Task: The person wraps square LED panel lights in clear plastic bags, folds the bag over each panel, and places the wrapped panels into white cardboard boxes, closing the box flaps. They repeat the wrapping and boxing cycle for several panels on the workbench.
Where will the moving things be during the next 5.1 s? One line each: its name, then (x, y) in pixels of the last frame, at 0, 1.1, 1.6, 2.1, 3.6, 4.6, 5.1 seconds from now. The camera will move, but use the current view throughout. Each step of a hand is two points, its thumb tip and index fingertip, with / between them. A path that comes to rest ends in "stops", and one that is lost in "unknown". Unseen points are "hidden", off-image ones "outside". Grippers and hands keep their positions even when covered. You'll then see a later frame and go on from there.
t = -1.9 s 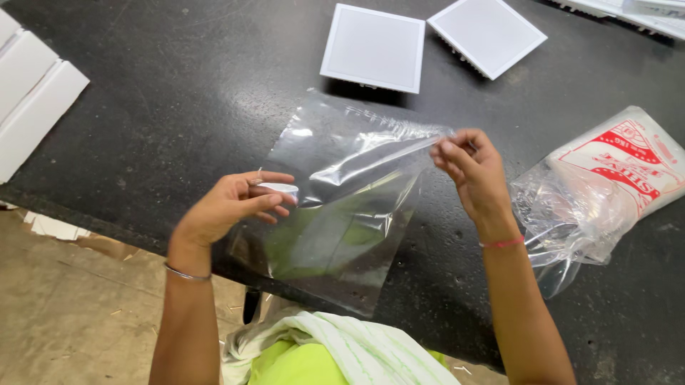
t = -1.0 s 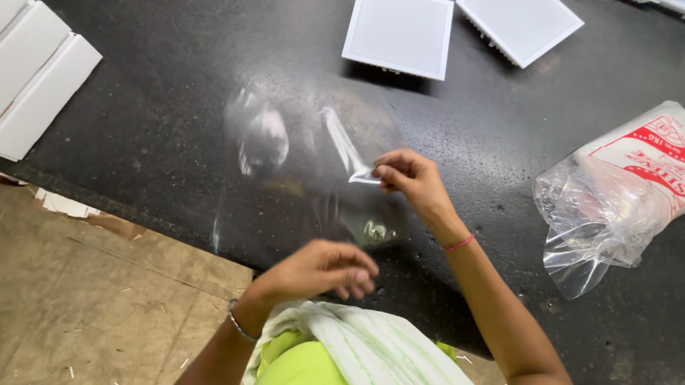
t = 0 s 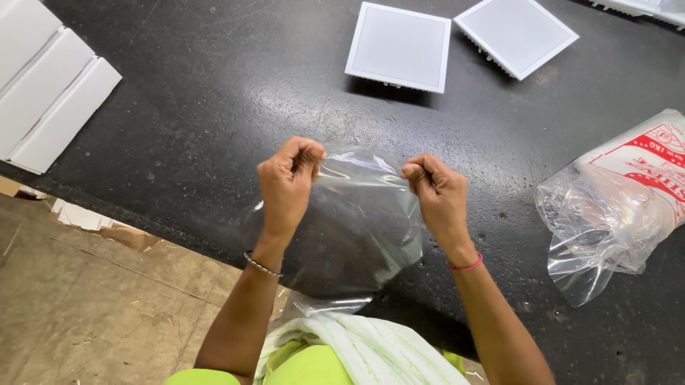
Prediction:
clear plastic bag: (342, 225) (358, 235) (343, 235) (197, 60) (268, 141) (255, 177) (239, 162)
square white LED panel: (399, 48) (399, 48) (399, 48) (399, 48) (461, 109) (360, 197) (337, 199)
left hand: (322, 147)/(323, 153) (320, 146)/(325, 160) (308, 160)/(280, 168) (98, 117)/(126, 44) (298, 207)/(312, 158) (318, 232)/(343, 180) (360, 133)/(344, 114)
right hand: (406, 165)/(403, 175) (424, 186)/(414, 184) (434, 193)/(427, 186) (371, 57)/outside (543, 87)/(533, 100) (414, 191)/(401, 190) (392, 195)/(380, 191)

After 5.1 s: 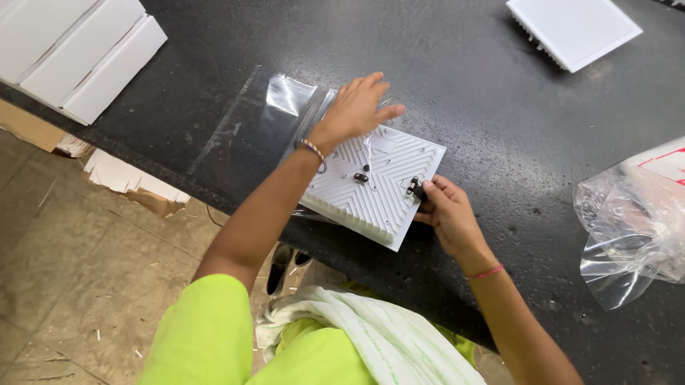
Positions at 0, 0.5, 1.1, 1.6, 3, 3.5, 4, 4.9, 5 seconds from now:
clear plastic bag: (273, 134) (364, 130) (413, 175) (415, 178) (466, 250) (457, 254) (449, 264) stops
square white LED panel: (372, 180) (373, 173) (401, 164) (402, 160) (442, 277) (438, 278) (435, 283) (441, 280) (441, 281)
left hand: (400, 115)/(385, 95) (479, 192)/(483, 188) (504, 274)/(532, 258) (331, 195)/(368, 153) (415, 210)/(404, 204) (444, 199)/(446, 185) (423, 226)/(454, 208) (410, 211)/(442, 221) (409, 209)/(440, 220)
right hand: (428, 183)/(415, 179) (438, 211)/(427, 202) (418, 213)/(415, 196) (421, 207)/(411, 198) (483, 240)/(457, 228) (453, 235)/(442, 222) (455, 216)/(442, 217) (450, 205)/(435, 199) (452, 208)/(433, 209)

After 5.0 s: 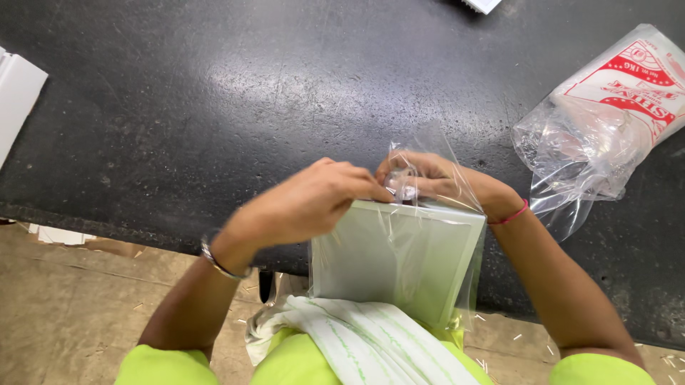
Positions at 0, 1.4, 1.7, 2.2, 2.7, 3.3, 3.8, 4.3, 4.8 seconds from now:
clear plastic bag: (398, 244) (399, 252) (399, 246) (354, 104) (350, 94) stops
square white LED panel: (394, 260) (392, 256) (392, 253) (351, 102) (346, 90) stops
white cardboard box: hidden hidden hidden outside outside outside outside outside (555, 134)
left hand: (352, 194)/(385, 196) (386, 221)/(369, 193) (326, 181)/(319, 138) (307, 188)/(311, 162) (327, 199)/(332, 177) (329, 210)/(336, 190) (328, 210)/(334, 189) (313, 109)/(277, 74) (313, 92)/(301, 93)
right hand: (394, 181)/(380, 185) (394, 202)/(390, 191) (402, 190)/(397, 181) (402, 112)/(400, 108) (669, 199)/(652, 194) outside outside outside (518, 199)/(538, 179)

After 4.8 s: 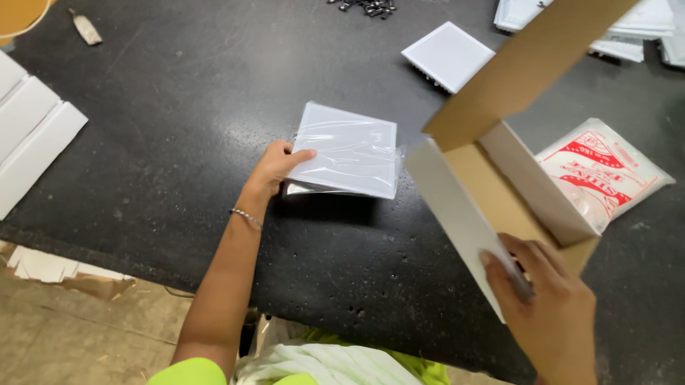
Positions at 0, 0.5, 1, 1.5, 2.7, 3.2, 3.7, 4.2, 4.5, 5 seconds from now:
clear plastic bag: (347, 152) (184, 141) (354, 153) (357, 165) (332, 192) (332, 192) hidden hidden hidden hidden
square white LED panel: (345, 150) (181, 130) (349, 155) (354, 168) (332, 193) (332, 193) hidden hidden hidden hidden
white cardboard box: (503, 198) (423, 176) (354, 191) (340, 177) (340, 177) (329, 182) (333, 191) (330, 198) (331, 197) (333, 187)
left hand: (316, 151)/(305, 151) (147, 166)/(114, 143) (290, 201)/(286, 159) (307, 203)/(351, 192) (263, 112)/(193, 61) (269, 70)/(250, 58) (261, 188)/(277, 161) (262, 210)/(277, 190) (285, 253)/(282, 189) (283, 248)/(278, 191)
right hand: (488, 253)/(504, 237) (375, 212)/(381, 193) (358, 272)/(346, 255) (427, 261)/(413, 247) (424, 106)/(440, 88) (403, 85)/(410, 69) (412, 193)/(397, 171) (389, 259)/(387, 207) (383, 262)/(382, 203) (382, 256)/(386, 206)

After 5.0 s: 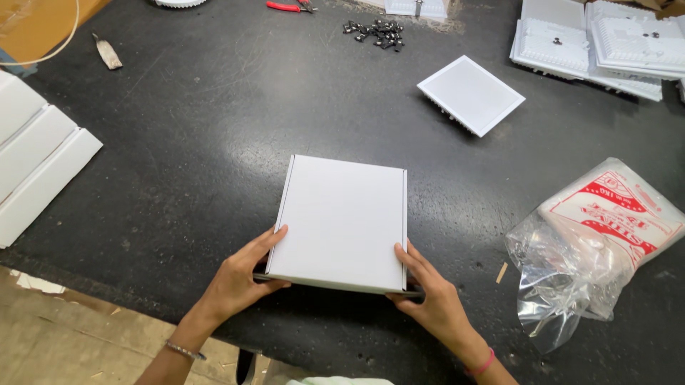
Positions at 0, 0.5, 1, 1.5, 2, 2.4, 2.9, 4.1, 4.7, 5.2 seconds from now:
white cardboard box: (342, 225) (348, 212) (355, 191) (349, 186) (347, 185) (347, 172) (346, 197) (123, 183) outside outside
left hand: (287, 285)/(285, 226) (280, 207)/(247, 142) (288, 145)/(278, 125) (279, 74)/(269, 84) (289, 79)/(280, 88) (283, 139)/(282, 132) (268, 155)/(269, 134) (39, 245)/(62, 225) outside outside
right hand: (391, 299)/(397, 246) (449, 190)/(446, 143) (459, 159)/(458, 138) (451, 120)/(452, 104) (453, 125)/(456, 102) (440, 158)/(445, 150) (455, 162)/(448, 152) (471, 243)/(459, 245) (460, 247)/(450, 243) (471, 240)/(456, 232)

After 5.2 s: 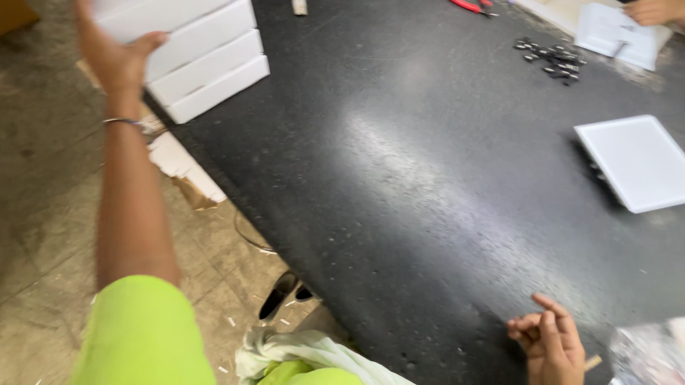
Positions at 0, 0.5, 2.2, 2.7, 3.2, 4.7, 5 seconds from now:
white cardboard box: hidden hidden hidden hidden outside (386, 214) (376, 185)
left hand: (175, 25)/outside (315, 113)/(283, 66) (502, 381)/(500, 380) (499, 377)/(501, 376) (483, 378)/(493, 374) (325, 184)/(331, 149) (321, 157)/(328, 121)
right hand: (553, 317)/(538, 299) (486, 370)/(462, 371) unknown

